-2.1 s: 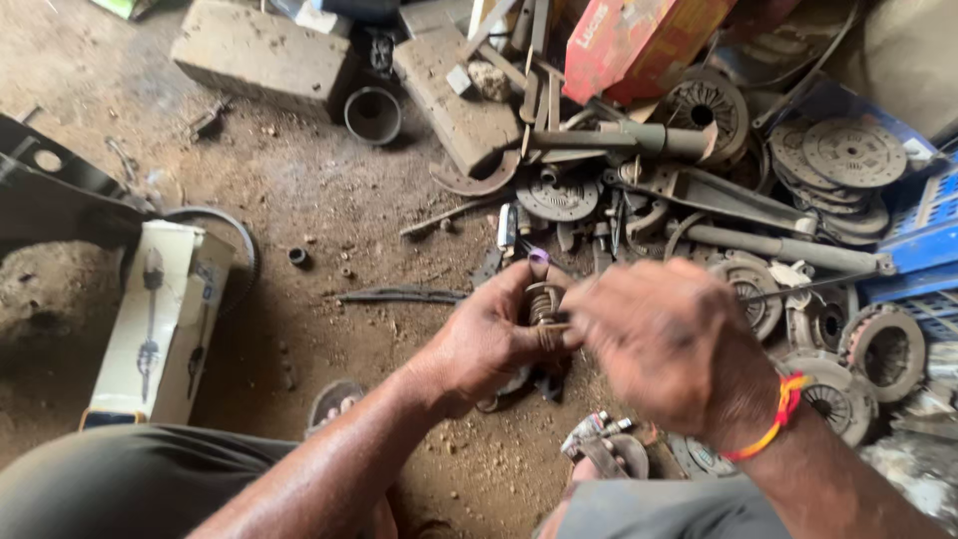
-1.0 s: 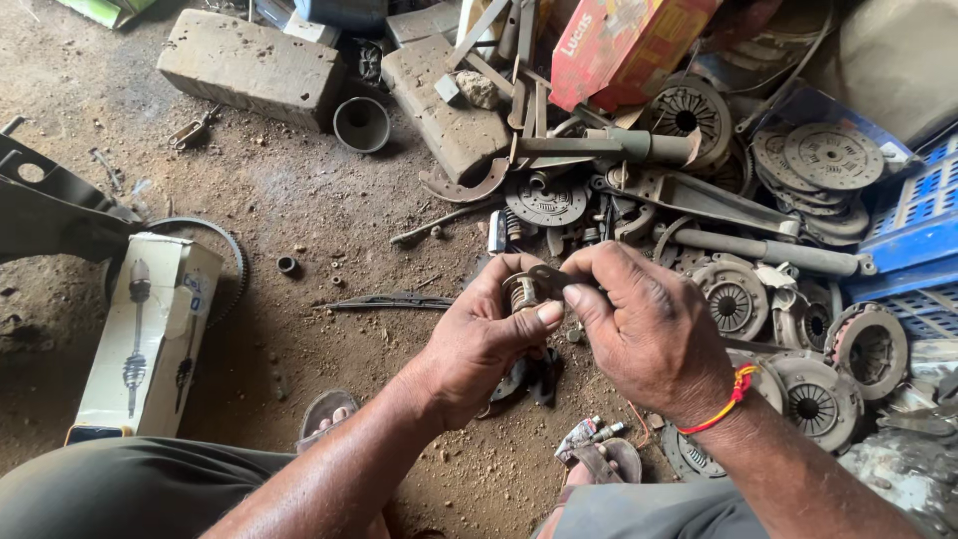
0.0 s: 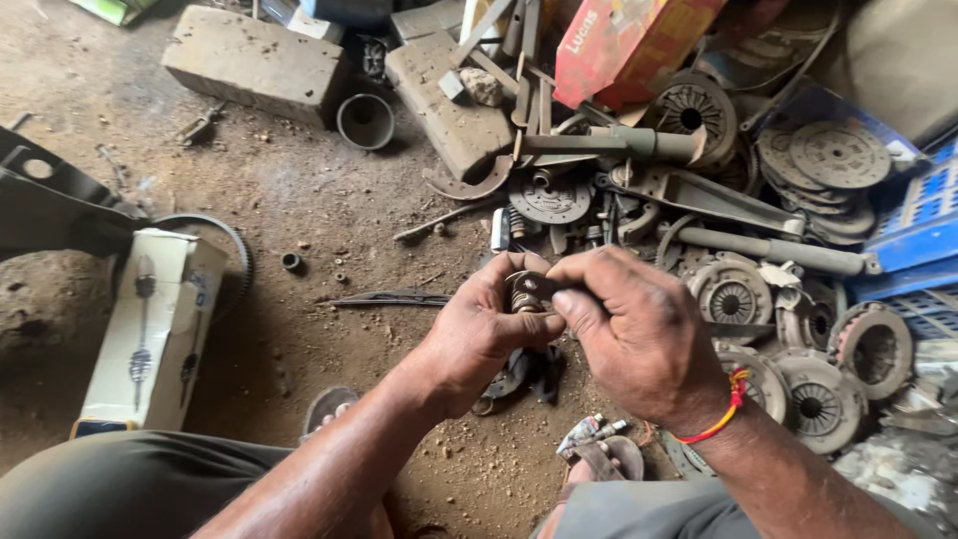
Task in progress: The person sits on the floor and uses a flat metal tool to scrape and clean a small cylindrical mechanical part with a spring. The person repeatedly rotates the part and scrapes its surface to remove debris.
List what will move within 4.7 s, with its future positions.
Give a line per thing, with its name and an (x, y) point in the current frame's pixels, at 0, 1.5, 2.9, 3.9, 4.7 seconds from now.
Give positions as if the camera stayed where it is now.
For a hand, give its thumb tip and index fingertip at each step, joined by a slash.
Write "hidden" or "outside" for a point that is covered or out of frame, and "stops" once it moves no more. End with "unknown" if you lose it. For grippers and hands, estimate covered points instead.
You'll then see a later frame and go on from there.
flat dark hacksaw blade: (659, 311) (717, 305) (552, 278) hidden (713, 341)
left hand: (559, 320)/(550, 277) (576, 326)/(563, 292) (560, 298)/(561, 295) (558, 295)/(557, 278) (545, 291)/(544, 267)
right hand: (563, 291)/(556, 281) (585, 282)/(581, 265) (589, 286)/(558, 259) (594, 289)/(555, 266) (577, 286)/(569, 251)

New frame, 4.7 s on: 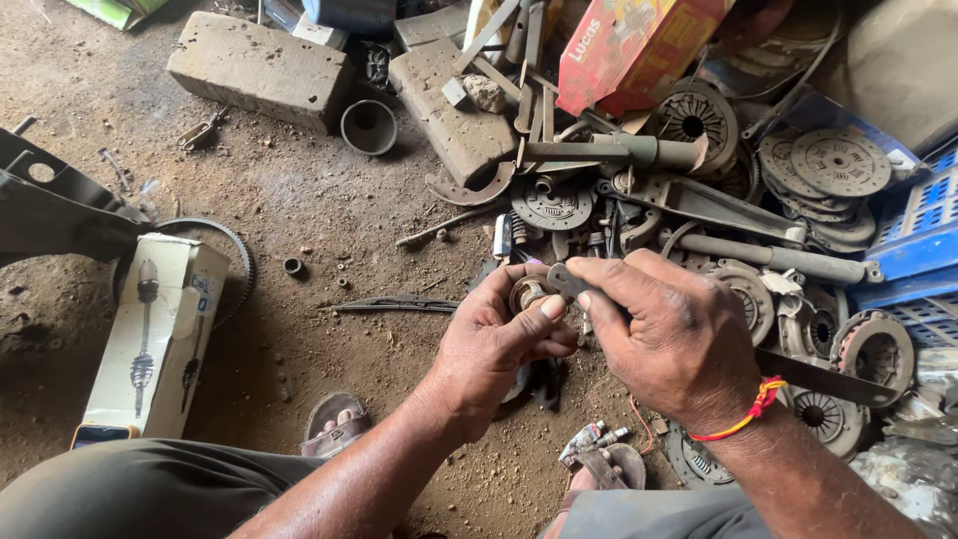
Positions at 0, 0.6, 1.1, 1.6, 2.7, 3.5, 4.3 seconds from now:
small cylindrical metal part with spring: (528, 296) (531, 303) (536, 300) (504, 300) (506, 302) (507, 312) (544, 314)
flat dark hacksaw blade: (721, 352) (709, 352) (687, 343) (633, 332) hidden hidden hidden
left hand: (553, 300)/(551, 275) (566, 310)/(560, 281) (568, 314)/(567, 282) (531, 282)/(526, 296) (533, 291)/(529, 286) (530, 334)/(522, 302) (529, 286)/(556, 309)
right hand: (585, 295)/(578, 261) (575, 297)/(564, 267) (606, 281)/(593, 246) (574, 332)/(558, 279) (456, 500)/(445, 477) (421, 499)/(412, 479) (614, 347)/(598, 333)

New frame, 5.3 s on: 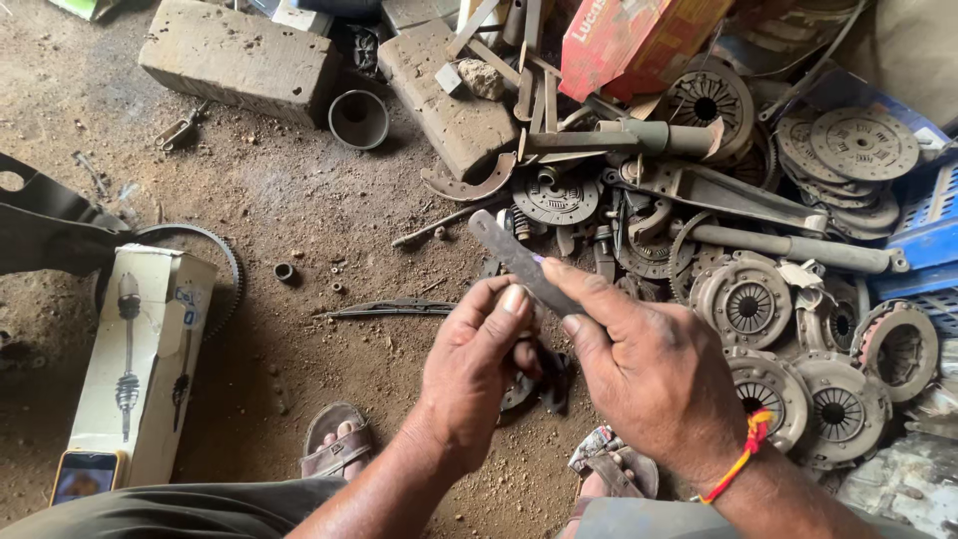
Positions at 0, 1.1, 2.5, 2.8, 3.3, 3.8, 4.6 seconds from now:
small cylindrical metal part with spring: (524, 310) (516, 295) (512, 289) (517, 305) (563, 327) (548, 305) (552, 300)
flat dark hacksaw blade: (576, 311) (584, 312) (571, 319) (569, 318) (569, 304) (589, 329) (604, 320)
left hand: (517, 291)/(536, 286) (497, 275)/(516, 288) (482, 264)/(514, 291) (498, 280)/(524, 297) (546, 310)/(565, 310) (540, 292)/(557, 283) (563, 326)/(536, 272)
right hand: (573, 318)/(552, 259) (575, 311)/(558, 248) (569, 319)/(547, 257) (569, 314)/(551, 254) (571, 302)/(551, 258) (573, 320)/(562, 302) (588, 315)/(578, 302)

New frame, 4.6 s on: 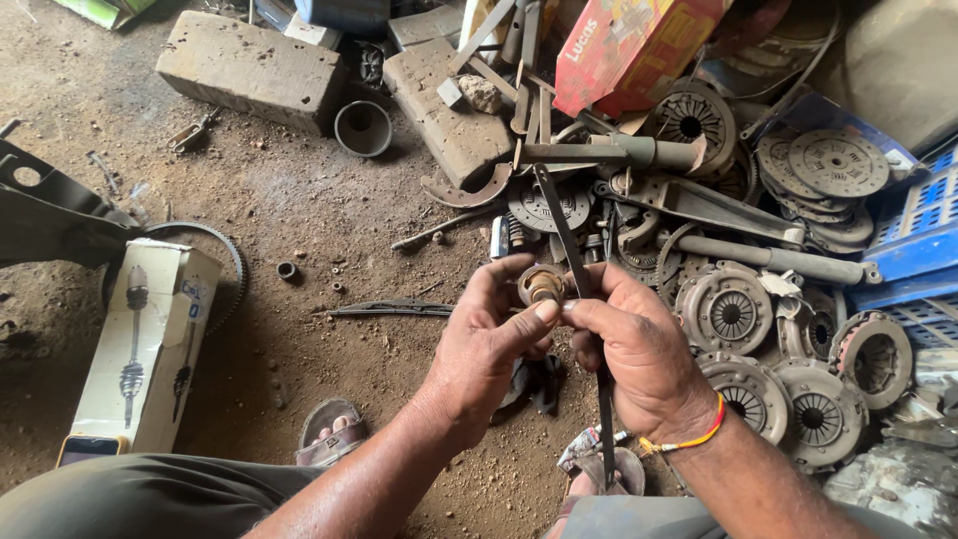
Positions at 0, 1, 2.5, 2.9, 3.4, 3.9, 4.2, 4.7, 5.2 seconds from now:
small cylindrical metal part with spring: (542, 287) (538, 294) (514, 298) (507, 299) (505, 302) (502, 312) stops
flat dark hacksaw blade: (588, 307) (570, 325) (596, 310) (610, 286) (592, 250) (584, 296) (588, 299) (607, 322) (667, 338)
left hand: (550, 307)/(528, 264) (552, 309)/(543, 271) (504, 296)/(525, 283) (496, 287)/(516, 295) (488, 277)/(504, 303) (485, 269)/(513, 306) (480, 266)/(500, 303) (473, 260)/(502, 298) (472, 262)/(507, 301)
right hand: (574, 302)/(565, 291) (555, 322)/(542, 312) (586, 287)/(583, 266) (590, 268)/(586, 266) (595, 258)/(575, 255) (573, 286)/(578, 281) (573, 289)/(567, 274) (519, 333)/(542, 270) (535, 317)/(548, 288)

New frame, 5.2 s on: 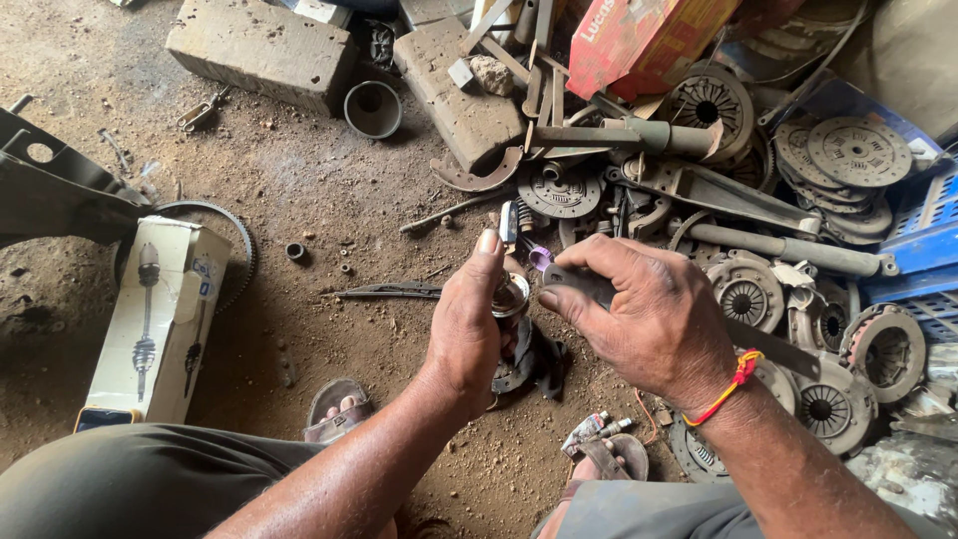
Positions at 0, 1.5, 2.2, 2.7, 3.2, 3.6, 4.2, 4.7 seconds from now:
small cylindrical metal part with spring: (509, 293) (529, 297) (533, 295) stops
flat dark hacksaw blade: (681, 317) (713, 307) (722, 310) (723, 310) (726, 317) (723, 308) (724, 318) (727, 318)
left hand: (483, 238)/(517, 279) (517, 254)/(543, 293) (516, 255)/(541, 290) (513, 250)/(534, 285) (509, 252)/(525, 292) (509, 249)/(525, 289) (512, 260)/(541, 291) (514, 253)/(535, 291)
right hand: (546, 294)/(560, 265) (557, 294)/(554, 275) (562, 297)/(558, 282) stops

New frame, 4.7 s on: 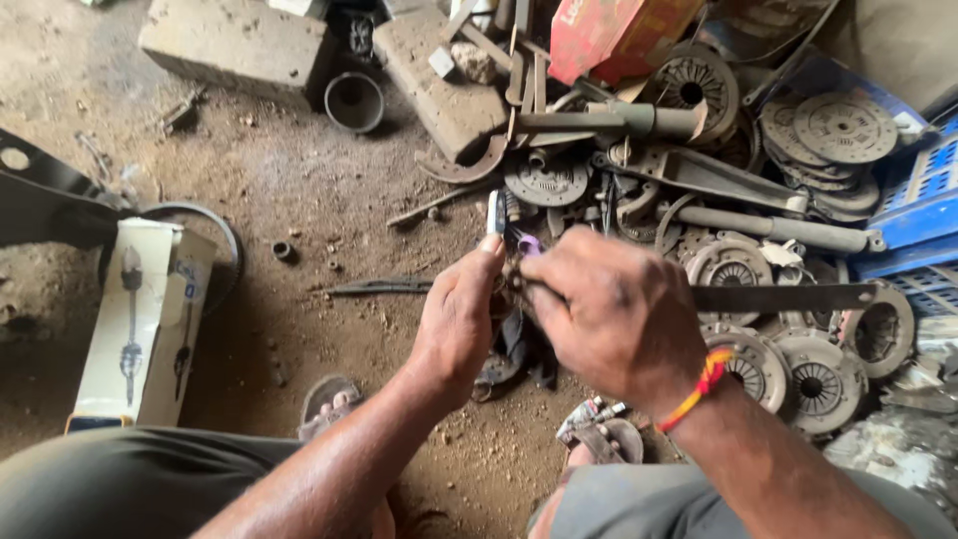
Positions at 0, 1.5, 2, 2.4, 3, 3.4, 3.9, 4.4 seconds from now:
small cylindrical metal part with spring: (510, 277) (495, 261) (510, 263) (522, 268) (534, 274) (537, 279) stops
flat dark hacksaw blade: (700, 298) (721, 302) (710, 293) (713, 289) (714, 270) (708, 288) (713, 280) (713, 289)
left hand: (489, 242)/(513, 279) (459, 219)/(508, 246) (499, 263)/(515, 234) (541, 272)/(541, 262) (556, 282)/(551, 268) (560, 288)/(559, 273) (562, 298)/(559, 283) (563, 304)/(551, 305)
right hand: (533, 276)/(534, 270) (561, 265)/(565, 248) (567, 247)/(576, 225) (565, 249)/(571, 227) (573, 259)/(567, 244) (574, 265)/(554, 251) (572, 265)/(549, 253) (571, 266)/(546, 250)

